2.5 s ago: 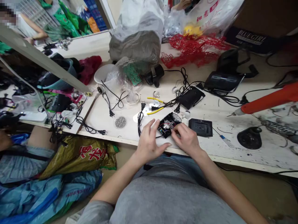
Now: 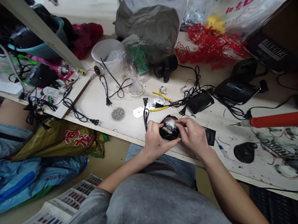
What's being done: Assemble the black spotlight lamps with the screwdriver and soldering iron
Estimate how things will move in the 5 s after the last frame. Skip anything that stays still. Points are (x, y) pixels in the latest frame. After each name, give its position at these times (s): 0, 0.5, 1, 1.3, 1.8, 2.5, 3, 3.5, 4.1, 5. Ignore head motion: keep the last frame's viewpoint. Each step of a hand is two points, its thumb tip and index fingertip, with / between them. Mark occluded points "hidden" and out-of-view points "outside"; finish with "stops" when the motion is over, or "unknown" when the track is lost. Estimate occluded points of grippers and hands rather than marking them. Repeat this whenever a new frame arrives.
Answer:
black spotlight body with wiring and power cord: (169, 128) (168, 129) (169, 129) (169, 129) (169, 129) (169, 127) (172, 130) (174, 129) (174, 127) (176, 126)
left hand: (178, 138)/(164, 126) (174, 140)/(163, 130) (175, 139)/(163, 129) (175, 139)/(164, 129) (177, 138)/(164, 127) (179, 137)/(162, 115) (181, 142)/(168, 121) (176, 142)/(170, 128) (169, 132)/(168, 129) (165, 135)/(168, 133)
right hand: (177, 124)/(176, 124) (177, 127)/(174, 127) (177, 127)/(175, 128) (179, 127)/(176, 127) (178, 127)/(176, 127) (178, 125)/(175, 125) (186, 126)/(178, 126) (187, 132)/(178, 131) (189, 133)/(180, 127) (193, 112)/(214, 95)

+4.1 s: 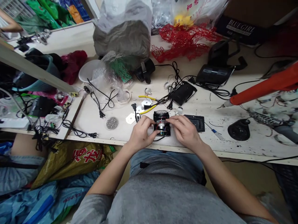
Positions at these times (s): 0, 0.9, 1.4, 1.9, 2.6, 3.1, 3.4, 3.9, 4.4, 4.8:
black curved lamp housing cover: (183, 93) (183, 93) (183, 93) (183, 93) (183, 93) (183, 93) (183, 93) (181, 93) (164, 113) (162, 119)
left hand: (158, 129)/(156, 126) (155, 132)/(157, 130) (157, 129)/(163, 129) (159, 132)/(168, 130) (162, 134)/(165, 105) (161, 133)/(163, 104) (162, 136)/(162, 103) (160, 135)/(158, 101) (160, 135)/(154, 99) (160, 136)/(155, 100)
right hand: (176, 125)/(166, 122) (178, 104)/(191, 85) (157, 149)/(152, 142) (162, 142)/(163, 147) (169, 135)/(168, 134) (169, 135)/(166, 142) (181, 109)/(185, 103) (175, 101)/(183, 85) (160, 129)/(158, 106) (162, 133)/(159, 113)

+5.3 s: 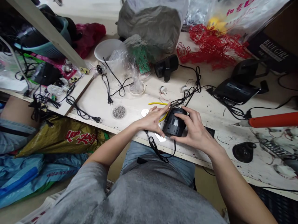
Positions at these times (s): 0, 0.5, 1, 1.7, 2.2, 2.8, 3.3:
black spotlight body with wiring and power cord: (171, 124) (172, 125) (172, 124) (174, 123) (175, 122) (170, 115) (168, 115)
black curved lamp housing cover: (176, 122) (176, 122) (176, 122) (176, 122) (177, 120) (171, 113) (170, 113)
left hand: (167, 138)/(171, 101) (166, 136)/(173, 102) (166, 136)/(172, 103) (167, 136)/(173, 103) (178, 125)/(169, 98) (172, 114)/(166, 106) (172, 117)/(164, 112)
right hand: (171, 135)/(175, 114) (171, 136)/(174, 115) (172, 136)/(175, 115) (171, 135)/(174, 116) (171, 136)/(172, 115) (169, 128)/(175, 117) (164, 125)/(169, 118)

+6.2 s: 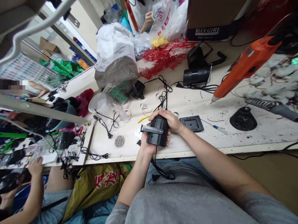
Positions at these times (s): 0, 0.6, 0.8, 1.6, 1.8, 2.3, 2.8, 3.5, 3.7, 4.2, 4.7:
black spotlight body with wiring and power cord: (157, 131) (162, 133) (163, 134) (164, 135) (161, 133) (165, 135) (167, 136) stops
black curved lamp housing cover: (158, 130) (162, 132) (163, 132) (164, 134) (161, 132) (165, 134) (167, 135) stops
orange electric screwdriver: (244, 67) (244, 67) (244, 67) (244, 67) (244, 67) (225, 104) (193, 140) (180, 148) (172, 151) (167, 137) (162, 125)
left hand: (151, 123)/(167, 128) (168, 137)/(158, 126) (170, 136)/(160, 126) (168, 139)/(165, 130) (165, 139)/(164, 131) (171, 147)/(160, 126) (165, 146)/(162, 133) (169, 148)/(164, 133) (171, 149)/(165, 132) (169, 148)/(165, 133) (170, 148)/(164, 127)
right hand: (159, 107)/(152, 121) (152, 117)/(159, 125) (151, 120)/(160, 126) (176, 118)/(177, 118) (244, 94)/(269, 89) (194, 114)/(205, 92) (201, 138)/(174, 122) (180, 145)/(167, 138) (177, 149)/(163, 141) unknown

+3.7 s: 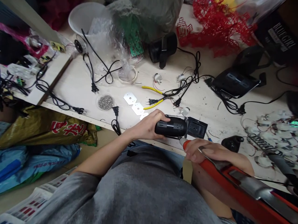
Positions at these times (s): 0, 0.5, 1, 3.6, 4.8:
black spotlight body with wiring and power cord: (170, 127) (171, 128) (170, 128) (167, 128) (164, 133)
black curved lamp housing cover: (171, 126) (171, 128) (170, 128) (168, 128) (165, 132)
orange electric screwdriver: (240, 184) (244, 158) (249, 134) hidden hidden
left hand: (165, 140)/(169, 122) (164, 138)/(169, 123) (163, 138)/(171, 116) (162, 139)/(169, 124) (160, 140)/(155, 118)

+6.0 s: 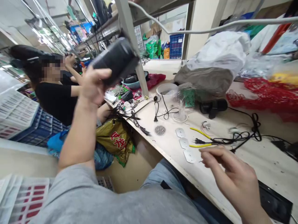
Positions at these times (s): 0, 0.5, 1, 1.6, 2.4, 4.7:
black spotlight body with wiring and power cord: (114, 62) (129, 95) (137, 95) stops
black curved lamp housing cover: (115, 61) (129, 94) (137, 95) stops
black spotlight with bracket: (213, 107) (213, 107) (213, 107) (247, 102) (217, 165) (216, 163)
left hand: (109, 65)/(105, 58) (132, 95)/(125, 93) (192, 103)/(195, 97) (235, 116)/(253, 87) (223, 150)/(216, 150) (217, 174)/(221, 159)

